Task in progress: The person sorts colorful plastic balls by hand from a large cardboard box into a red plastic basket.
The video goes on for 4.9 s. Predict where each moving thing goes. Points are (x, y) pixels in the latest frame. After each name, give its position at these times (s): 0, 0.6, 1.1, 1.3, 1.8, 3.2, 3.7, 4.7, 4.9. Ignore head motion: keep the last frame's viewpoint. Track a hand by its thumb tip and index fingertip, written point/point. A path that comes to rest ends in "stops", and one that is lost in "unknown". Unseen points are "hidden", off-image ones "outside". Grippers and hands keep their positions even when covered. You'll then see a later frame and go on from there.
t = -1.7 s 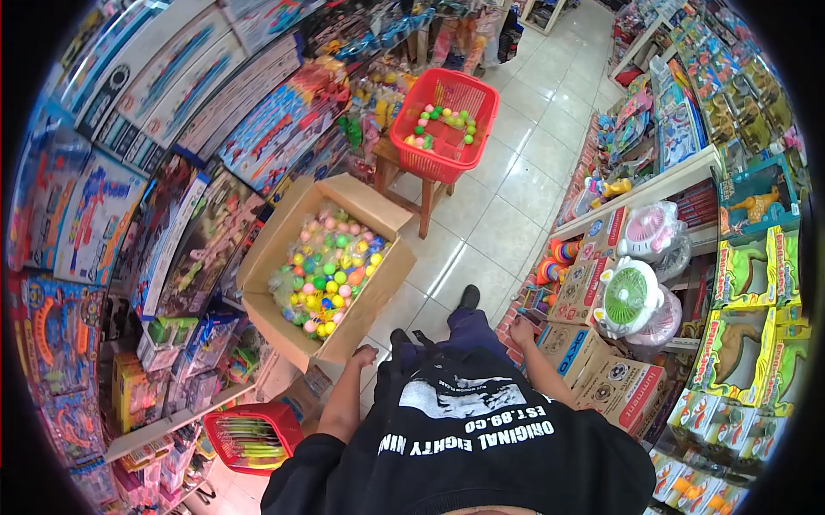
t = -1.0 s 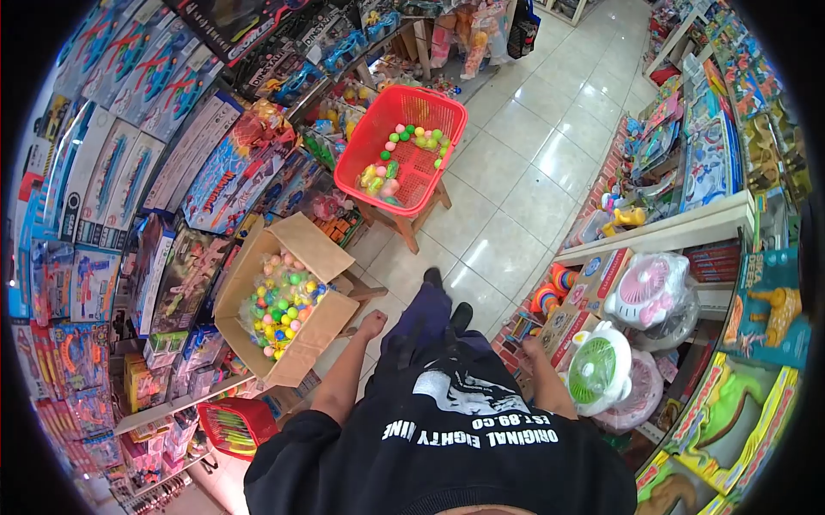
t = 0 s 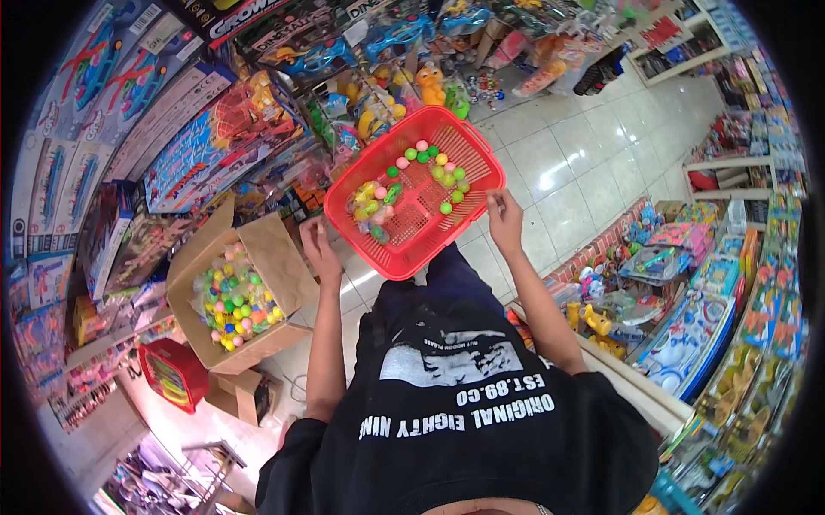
lime green plastic ball: (446, 207) (443, 209) (405, 195) (404, 203) (402, 214) (382, 229) (349, 318) (290, 414) (253, 406)
lime green plastic ball: (458, 197) hidden hidden hidden (439, 201) (392, 243) (364, 328) (303, 418) (264, 410)
dark green plastic ball: (423, 157) (423, 157) (423, 157) (423, 157) (423, 157) (407, 177) (358, 259) (278, 354) (236, 332)
left hand: (317, 224)/(320, 219) (412, 233)/(404, 229) (403, 200)/(408, 200) (403, 206)/(405, 205) (403, 213)/(401, 210) (381, 226)/(387, 228) (351, 312)/(356, 307) (289, 411)/(286, 400) (252, 404)/(249, 394)
right hand: (493, 198)/(490, 194) (447, 211)/(444, 204) (416, 200)/(411, 190) (425, 199)/(417, 195) (444, 202)/(438, 198) (402, 194)/(401, 179) (360, 270)/(356, 259) (280, 368)/(274, 353) (237, 342)/(229, 330)

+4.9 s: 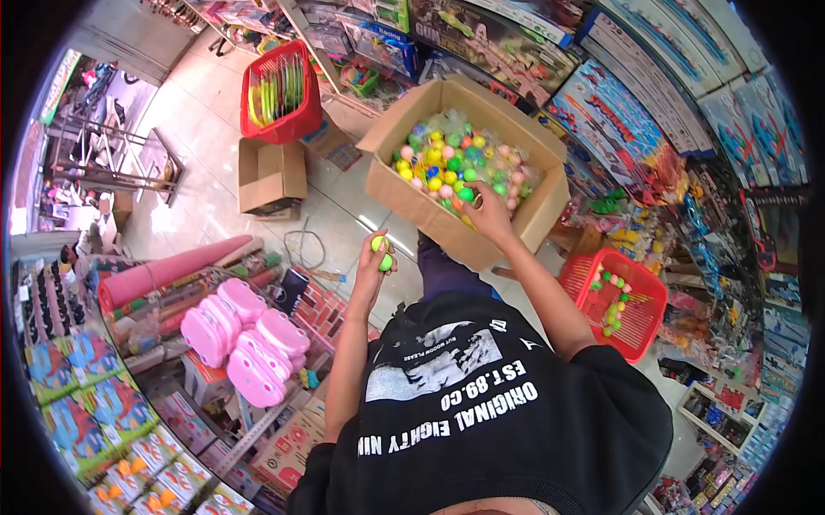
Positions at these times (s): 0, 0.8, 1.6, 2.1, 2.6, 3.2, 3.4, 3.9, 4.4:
lime green plastic ball: (379, 243) (437, 150) hidden hidden hidden hidden hidden hidden hidden
lime green plastic ball: (385, 261) (427, 153) hidden hidden hidden hidden hidden hidden hidden
dark green plastic ball: (465, 194) (463, 135) hidden hidden hidden hidden hidden hidden hidden
left hand: (383, 242)/(386, 230) (444, 146)/(442, 162) (445, 146)/(443, 155) (465, 163)/(465, 155) (459, 177)/(462, 165) (358, 253)/(350, 246) (336, 244)/(325, 244) (450, 295)/(444, 287) (477, 307)/(468, 301)
right hand: (461, 202)/(468, 187) (461, 159)/(466, 140) (475, 166)/(489, 162) (473, 167)/(477, 159) (478, 189)/(482, 176) (438, 342)/(439, 348) (431, 385)/(431, 390) (470, 401)/(467, 402) (489, 407)/(486, 408)

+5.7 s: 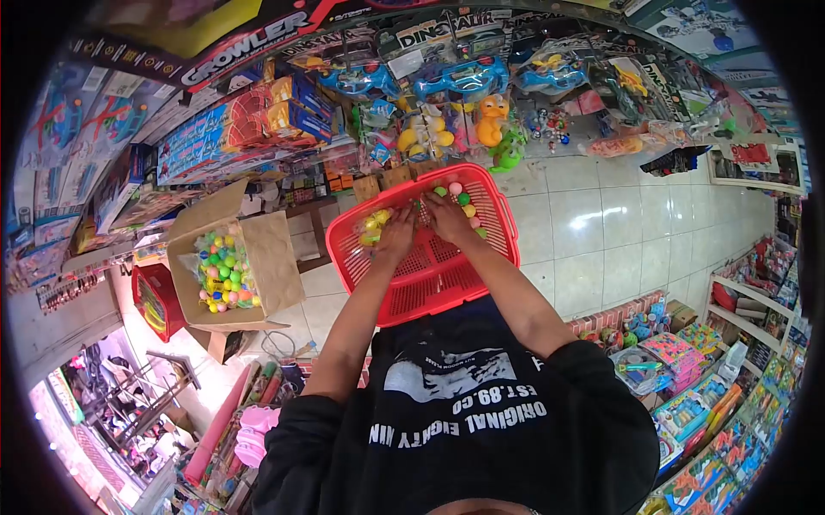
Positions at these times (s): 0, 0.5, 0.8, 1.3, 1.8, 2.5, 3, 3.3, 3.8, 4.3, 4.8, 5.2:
dark green plastic ball: hidden hidden (422, 218) (409, 261) (394, 277) (380, 291) (317, 343) (285, 385) (242, 387) (195, 353) (174, 313) (178, 304)
pink plastic ball: hidden hidden (447, 211) (409, 249) (392, 264) (373, 282) (307, 338) (279, 380) (246, 382) (198, 347) (179, 309) (182, 304)
light green plastic ball: (440, 192) (440, 192) (440, 192) (440, 192) (438, 193) (417, 208) (317, 304) (277, 356) (239, 334) hidden hidden hidden
pink plastic ball: (455, 188) (455, 188) (455, 188) (455, 188) hidden hidden (334, 306) (289, 358) (247, 334) hidden hidden hidden
left hand: (414, 223)/(415, 203) (414, 219)/(416, 203) (426, 223)/(423, 211) (400, 250)/(410, 244) (380, 267)/(392, 260) (354, 281)/(383, 280) (290, 343)/(312, 336) (265, 386)/(280, 378) (239, 387)/(243, 381) (195, 351)/(195, 345) (174, 315)/(175, 306) (179, 308)/(183, 299)
right hand: (430, 215)/(425, 197) (444, 221)/(436, 210) (445, 222)/(449, 203) (433, 234)/(435, 216) (445, 201)/(439, 189) (422, 215)/(414, 203) (312, 299)/(305, 303) (265, 357)/(267, 360) (234, 348)/(233, 334) (211, 276)/(206, 263) (218, 269)/(215, 256) (179, 318)/(175, 302)

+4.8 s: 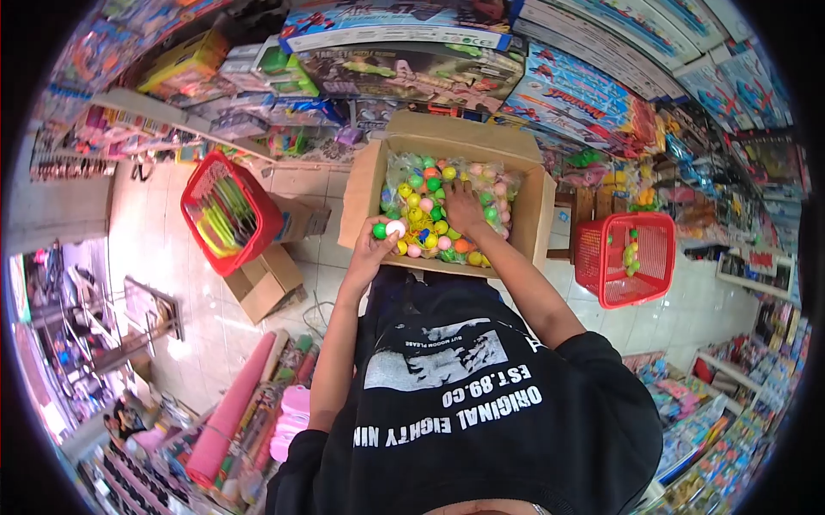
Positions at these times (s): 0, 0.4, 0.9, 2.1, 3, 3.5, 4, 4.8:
dark green plastic ball: (380, 230) (394, 221) (438, 210) hidden hidden hidden hidden hidden
pink plastic ball: (394, 229) (409, 223) (450, 219) hidden hidden hidden hidden hidden
dark green plastic ball: (633, 233) (633, 233) (633, 233) (633, 233) (633, 233) (633, 233) (633, 233) (626, 251)
lime green plastic ball: hidden hidden hidden (631, 271) (631, 271) (630, 260) (617, 260) (592, 261)
left hand: (395, 234)/(390, 221) (411, 226)/(409, 217) (435, 218)/(441, 201) (431, 298)/(422, 298) (589, 221)/(582, 221) (632, 256)/(629, 250) (609, 269)/(602, 261) (616, 262)/(610, 256)
right hand: (448, 203)/(449, 186) (415, 241)/(419, 215) (448, 225)/(456, 217) (493, 392)/(490, 393) (631, 337)/(627, 337) (648, 267)/(645, 260) (633, 263)/(632, 259) (628, 242)/(628, 235)

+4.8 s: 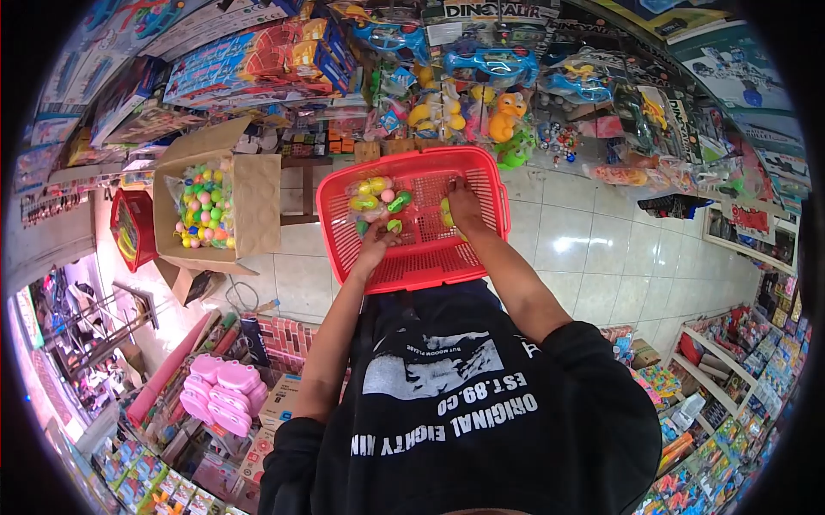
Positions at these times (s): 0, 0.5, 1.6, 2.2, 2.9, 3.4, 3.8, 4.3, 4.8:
dark green plastic ball: (427, 211) (402, 231) (397, 253) (396, 246) (394, 237) (383, 242) (374, 245) (314, 273) (324, 263)
yellow plastic ball: (464, 203) (464, 203) hidden hidden (413, 226) (430, 223) hidden hidden hidden
pink plastic ball: (466, 220) (466, 220) hidden hidden (402, 232) (395, 242) (363, 261) (302, 293) (316, 282)
yellow-green plastic ball: (466, 234) (466, 234) (466, 234) (466, 234) (466, 234) (466, 234) (436, 223) (400, 211) (394, 194)
lime green plastic ball: (394, 227) hidden hidden hidden hidden hidden (358, 247) (308, 272) (316, 267)
left hand: (395, 228)/(394, 220) (394, 218)/(407, 218) (395, 229)/(396, 231) (385, 247)/(382, 245) (393, 218)/(406, 217) (394, 228)/(400, 225) (364, 242)/(370, 238) (298, 271)/(307, 265) (309, 261)/(317, 255)
right hand: (450, 196)/(453, 187) (396, 242)/(408, 222) (452, 226)/(453, 220) (455, 241)/(458, 236) (403, 240)/(402, 221) (419, 230)/(424, 219) (410, 256)/(421, 239) (386, 222)/(397, 210) (381, 202)/(399, 191)

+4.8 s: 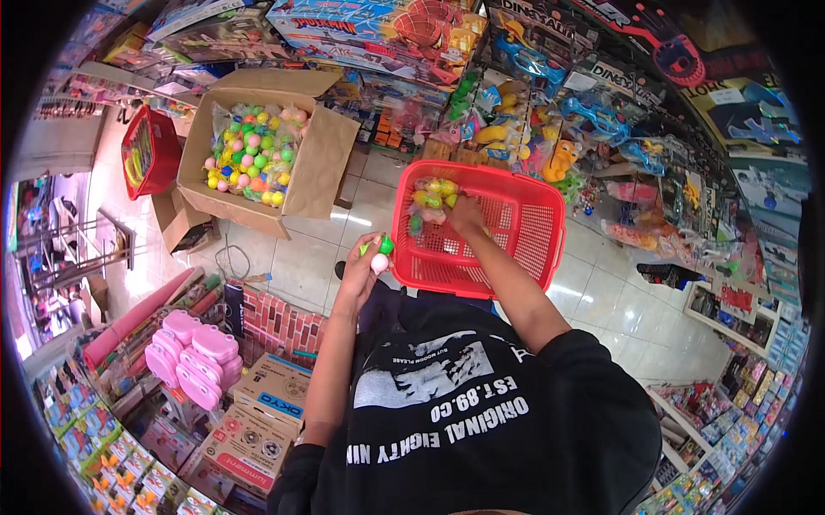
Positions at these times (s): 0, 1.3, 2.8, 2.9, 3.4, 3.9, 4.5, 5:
dark green plastic ball: (385, 246) (227, 302) (171, 147) (174, 143) (192, 159) hidden hidden hidden
yellow plastic ball: hidden (254, 277) (226, 173) (210, 166) (197, 165) (237, 139) hidden hidden
pink plastic ball: (379, 263) (230, 317) (165, 160) (166, 157) (183, 168) (184, 166) (207, 159) (238, 145)
yellow-green plastic ball: (452, 200) (228, 282) hidden hidden hidden hidden hidden hidden
lime green plastic ball: (365, 248) (217, 309) (163, 147) (166, 143) (186, 153) (183, 151) (207, 145) (236, 132)
pink plastic ball: hidden (236, 274) (225, 155) hidden hidden hidden hidden hidden
left hand: (378, 239)/(384, 235) (216, 300)/(227, 294) (166, 141)/(176, 142) (169, 137)/(180, 139) (190, 152)/(197, 161) (189, 147)/(194, 153) (209, 142)/(219, 143) (236, 132)/(246, 127)
right hand: (443, 203)/(460, 198) (237, 282)/(248, 272) (212, 178)/(226, 173) (200, 171)/(212, 165) (188, 169)/(201, 155) (228, 146)/(235, 132) (196, 159)/(211, 154) (233, 149)/(243, 145)

